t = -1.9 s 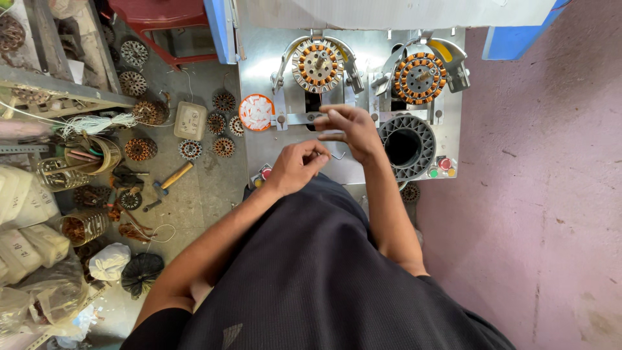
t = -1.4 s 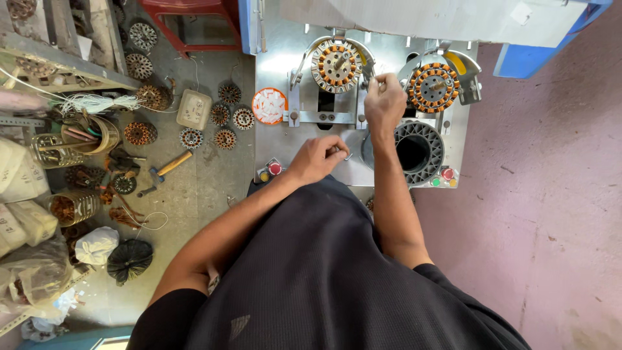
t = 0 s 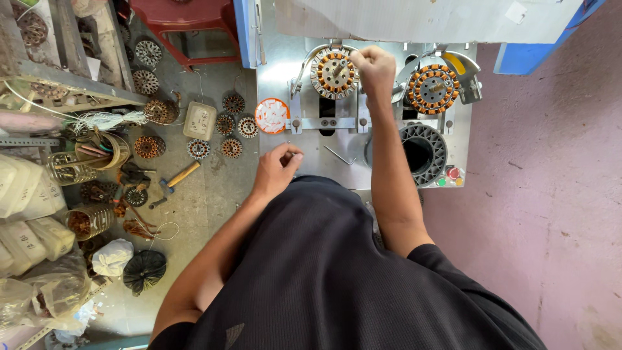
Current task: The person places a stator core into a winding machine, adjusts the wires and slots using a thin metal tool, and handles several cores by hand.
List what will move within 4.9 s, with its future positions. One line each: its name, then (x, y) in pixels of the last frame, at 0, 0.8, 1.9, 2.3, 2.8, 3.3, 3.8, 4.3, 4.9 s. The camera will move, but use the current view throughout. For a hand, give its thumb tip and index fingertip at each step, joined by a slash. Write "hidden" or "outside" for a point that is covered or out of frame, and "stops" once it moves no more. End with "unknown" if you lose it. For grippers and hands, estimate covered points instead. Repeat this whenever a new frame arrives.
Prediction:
thin metal hex key: (336, 156) (336, 156) (336, 156) (336, 156) (336, 156) (338, 148) (345, 129) (346, 104) (350, 96)
left hand: (299, 156)/(299, 155) (235, 191)/(233, 190) (228, 209)/(228, 206) (233, 213)/(232, 211) (227, 204)/(226, 200) (279, 150)/(277, 145) (342, 109)/(343, 105) (330, 93)/(331, 90) (331, 94)/(330, 93)
right hand: (353, 52)/(352, 55) (339, 81)/(343, 89) (337, 53)/(338, 57) (335, 57)/(338, 64) (362, 62)/(356, 65) (336, 157)/(342, 154) (339, 126)/(339, 129) (341, 119)/(346, 116) (344, 116)/(348, 111)

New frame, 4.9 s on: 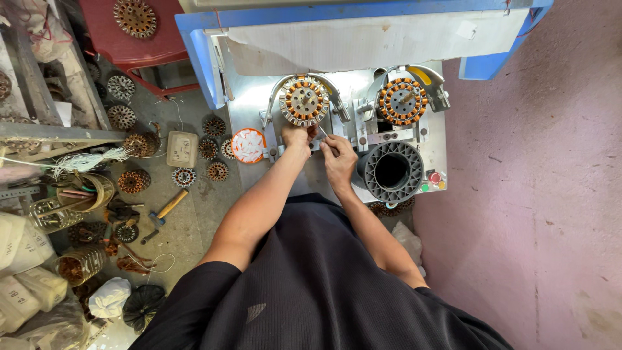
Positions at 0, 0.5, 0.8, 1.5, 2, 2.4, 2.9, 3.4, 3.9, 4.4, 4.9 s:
thin metal hex key: (324, 134) (323, 132) (324, 134) (327, 129) (323, 131) (322, 131) (322, 128) (324, 128) (323, 126) (320, 162) (260, 186)
left hand: (309, 118)/(307, 117) (306, 117)/(306, 117) (307, 118)/(307, 119) (308, 112)/(305, 112) (306, 110)/(304, 111) (303, 110)/(304, 112) (303, 114)/(303, 113) (307, 115)/(305, 117) (309, 114)/(308, 117) (312, 149)/(310, 146) (243, 192)/(238, 192)
right hand: (323, 143)/(326, 138) (324, 142)/(326, 137) (333, 130)/(333, 132) (334, 127)/(334, 127) (323, 138)/(325, 135) (325, 130)/(325, 130) (323, 135)/(325, 131) (331, 123)/(333, 125) (332, 123)/(334, 127) (329, 170)/(332, 166) (307, 177)/(292, 166)

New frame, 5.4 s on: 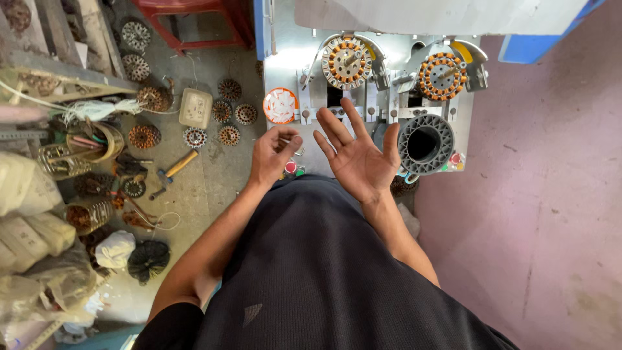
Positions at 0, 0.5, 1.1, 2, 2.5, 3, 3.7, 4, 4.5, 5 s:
copper-wound stator with orange insulation: (441, 77) (441, 77) (438, 67) (441, 124) (390, 150) (386, 146) (384, 142) (385, 145) stops
black plastic spool: (425, 144) (425, 144) (416, 138) (397, 153) (383, 144) stops
left hand: (297, 142)/(295, 135) (349, 140)/(344, 140) (414, 132)/(403, 119) (399, 140)/(398, 129) (391, 139)/(391, 129) (402, 153)/(413, 143) (410, 151)/(419, 142) (410, 154)/(419, 146) (409, 164)/(415, 131) (406, 163)/(397, 157)
right hand: (401, 123)/(342, 101) (390, 153)/(363, 117) (461, 88)/(472, 67) (492, 120)/(493, 120) (418, 156)/(424, 151) (405, 160)/(416, 146) (420, 151)/(425, 143) (424, 149)/(428, 148) (570, 187)/(565, 190) (522, 196)/(548, 173)

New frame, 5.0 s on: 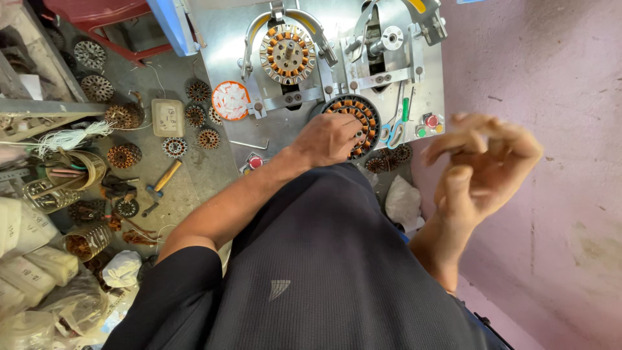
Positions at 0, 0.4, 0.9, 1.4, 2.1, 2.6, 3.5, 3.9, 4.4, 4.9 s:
thin metal hex key: (250, 145) (250, 145) (251, 147) (252, 149) (250, 155) (279, 110) hidden hidden hidden hidden
copper-wound stator with orange insulation: (351, 126) (375, 154) (380, 140) (352, 131) (373, 126) (370, 104) stops
left hand: (363, 142)/(352, 138) (362, 170)/(365, 158) (287, 146)/(280, 130) (257, 162)/(239, 162) (246, 157)/(243, 153) (276, 105)/(274, 98) (274, 43)/(279, 42) (275, 45)/(279, 46) stops
right hand: (455, 167)/(484, 134) (440, 156)/(376, 106) (378, 164)/(394, 105) (334, 156)/(359, 109) (351, 153)/(383, 94) (282, 117)/(282, 112) (295, 66)/(296, 74) (298, 64)/(298, 72) (299, 64)/(299, 72) (300, 62)/(302, 69)

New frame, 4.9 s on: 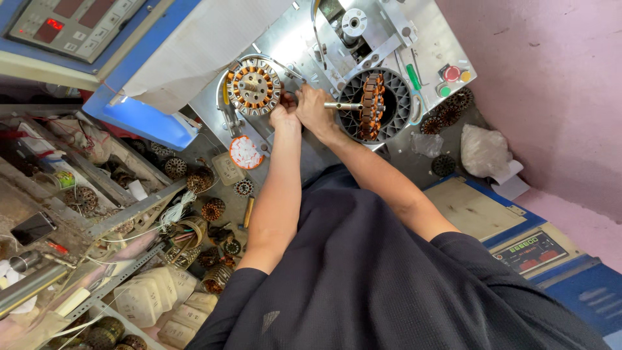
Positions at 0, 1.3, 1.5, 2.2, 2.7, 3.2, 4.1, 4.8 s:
thin metal hex key: hidden hidden (289, 113) hidden hidden hidden (308, 103) (300, 96)
left hand: (275, 85)/(276, 83) (282, 83)/(286, 78) (285, 92)/(286, 88) (223, 74)/(214, 81) (236, 55)/(219, 50) (194, 114)/(179, 114) (284, 84)/(287, 77) (281, 90)/(284, 83)
right hand: (297, 92)/(303, 95) (292, 98)/(287, 90) (296, 126)/(291, 107) (243, 119)/(261, 71) (244, 119)/(257, 88) (269, 134)/(271, 104) (309, 103)/(310, 98) (306, 107)/(306, 100)

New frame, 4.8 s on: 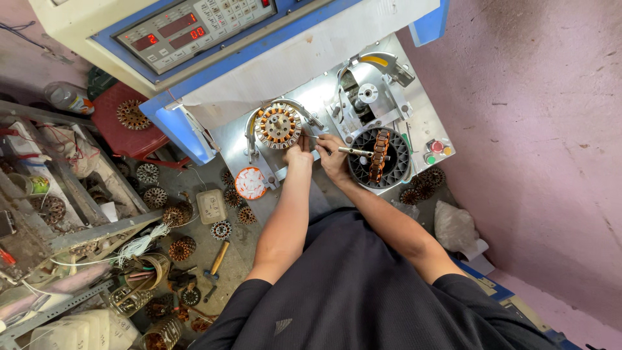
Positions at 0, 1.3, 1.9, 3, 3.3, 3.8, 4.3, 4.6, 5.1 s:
thin metal hex key: (313, 137) (315, 132) (313, 135) (307, 135) (307, 137) (309, 143) (312, 149) (313, 152) (312, 178)
left hand: (291, 133)/(294, 128) (295, 129)/(295, 127) (291, 133)/(293, 129) (287, 127)/(292, 124) (292, 125)/(297, 123) (287, 132)/(289, 128) (287, 132)/(289, 126) (289, 131)/(290, 126) (300, 202)/(291, 200)
right hand: (317, 146)/(318, 141) (320, 131)/(326, 127) (316, 144)/(318, 140) (316, 129)/(311, 135) (315, 130)/(310, 139) (310, 142)/(313, 143) (313, 136)/(316, 140) (318, 133)/(314, 143) (327, 176)/(326, 184)

